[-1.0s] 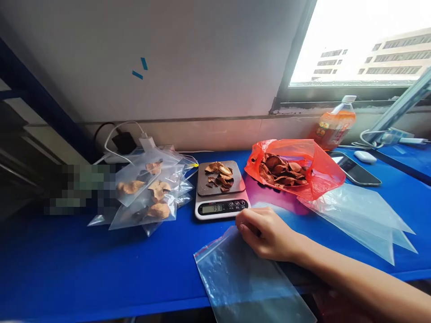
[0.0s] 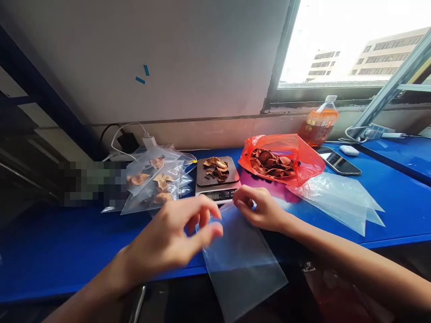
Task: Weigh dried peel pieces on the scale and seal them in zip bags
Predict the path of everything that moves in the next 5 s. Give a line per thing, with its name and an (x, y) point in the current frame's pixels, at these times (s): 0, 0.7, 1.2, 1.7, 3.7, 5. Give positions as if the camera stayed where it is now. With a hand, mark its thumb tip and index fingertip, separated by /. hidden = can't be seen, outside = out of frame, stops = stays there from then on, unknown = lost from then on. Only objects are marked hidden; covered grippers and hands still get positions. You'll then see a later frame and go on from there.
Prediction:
clear zip bag: (241, 258) (220, 252) (224, 231) (213, 236) (206, 245) (174, 204)
left hand: (214, 218)/(212, 215) (218, 211)/(216, 219) (214, 203)/(215, 206) (206, 211)/(206, 217) (202, 271)/(228, 208) (190, 188)/(190, 156)
right hand: (240, 205)/(238, 206) (221, 207)/(222, 210) (221, 203)/(219, 202) (212, 213)/(217, 221) (208, 233)/(189, 242) (219, 166)/(218, 167)

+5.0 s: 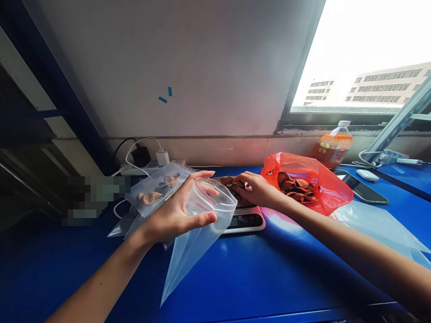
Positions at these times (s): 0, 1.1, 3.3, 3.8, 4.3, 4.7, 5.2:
clear zip bag: (197, 233) (207, 242) (201, 218) (203, 222) (196, 215) stops
handful of large dried peel pieces: (232, 184) (228, 184) (203, 228) (204, 232) (200, 225) stops
left hand: (216, 215)/(212, 176) (228, 224)/(220, 179) (206, 199)/(192, 160) (214, 204)/(198, 164) (203, 195)/(189, 158) (203, 195)/(190, 159) (200, 197)/(190, 164)
right hand: (236, 187)/(235, 187) (230, 209)/(222, 206) (236, 198)/(227, 188) unknown

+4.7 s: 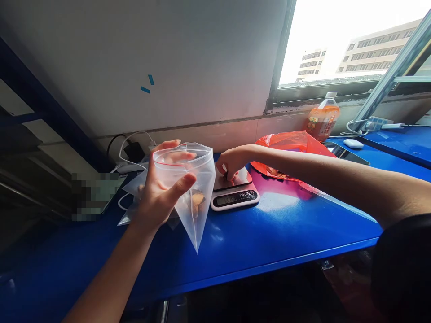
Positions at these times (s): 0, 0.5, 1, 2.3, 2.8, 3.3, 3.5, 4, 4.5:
clear zip bag: (191, 193) (191, 195) (197, 201) (239, 195) (226, 185) (241, 175) (241, 181) (246, 173) (247, 171)
handful of large dried peel pieces: (197, 201) (195, 203) (196, 209) (237, 217) (224, 201) (238, 198) (241, 205) (251, 195) (247, 191)
handful of small dark peel pieces: (225, 172) (226, 171) (222, 143) (232, 221) (218, 204) (231, 203) (235, 210) (243, 197) (241, 195)
left hand: (195, 174)/(179, 145) (193, 177)/(180, 150) (204, 184)/(191, 151) (231, 186)/(219, 167) (221, 176)/(213, 177) (233, 152)/(231, 164) (227, 167)/(230, 172) (233, 170)/(231, 174) (229, 169)/(224, 172)
right hand: (230, 181)/(224, 178) (220, 174)/(220, 168) (225, 152)/(219, 150) (251, 157)/(250, 158) (237, 160)/(239, 147) (254, 143)/(250, 147) (253, 144)/(250, 153) (263, 139)/(259, 142) (266, 139)/(263, 138)

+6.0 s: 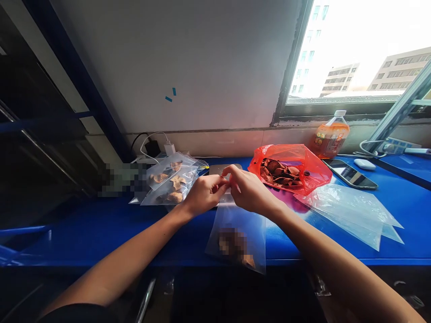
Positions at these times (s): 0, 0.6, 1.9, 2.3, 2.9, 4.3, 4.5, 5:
clear zip bag: (237, 231) (216, 196) (174, 177) stops
handful of large dried peel pieces: (234, 246) (211, 218) (170, 193) (170, 189) hidden hidden hidden hidden
handful of small dark peel pieces: (228, 248) (204, 220) hidden hidden hidden hidden hidden hidden
left hand: (230, 184)/(228, 191) (199, 165)/(201, 168) (180, 160)/(178, 157) (185, 168)/(177, 157) stops
right hand: (234, 185)/(223, 178) (243, 171)/(234, 173) (247, 277)/(221, 225) (284, 157)/(280, 158) (277, 168)/(276, 168) (234, 178)/(229, 173) (236, 166)/(232, 161) (284, 163)/(282, 168)

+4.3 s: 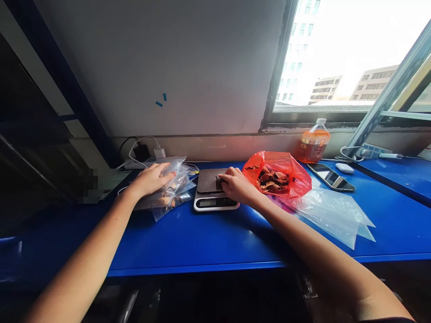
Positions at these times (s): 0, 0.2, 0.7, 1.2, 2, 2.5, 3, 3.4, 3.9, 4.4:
pale elongated peel piece: hidden hidden hidden (266, 164) (223, 187) (221, 183) stops
broad brown peel piece: hidden hidden hidden hidden hidden hidden hidden (265, 169) (227, 176) (216, 184)
right hand: (222, 183)/(218, 178) (223, 171)/(220, 167) (270, 168)/(269, 173) (269, 164)/(265, 162) (232, 193)/(216, 187) (257, 163)/(249, 162) (268, 175)/(270, 181) (270, 172)/(267, 170) (231, 177)/(231, 172) (222, 184)/(218, 182)

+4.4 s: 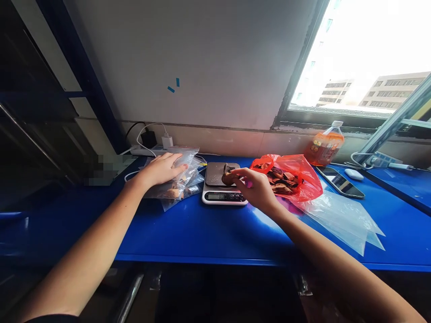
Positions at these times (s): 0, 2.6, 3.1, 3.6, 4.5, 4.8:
broad brown peel piece: (228, 178) (214, 176) (215, 177) (214, 176) (207, 168) (196, 160)
small dark brown peel piece: hidden hidden hidden hidden (288, 163) (223, 178)
left hand: (186, 165)/(182, 155) (213, 181)/(214, 171) (213, 184)/(215, 172) (212, 186)/(216, 174) (208, 173)/(209, 163) (199, 166)/(200, 157)

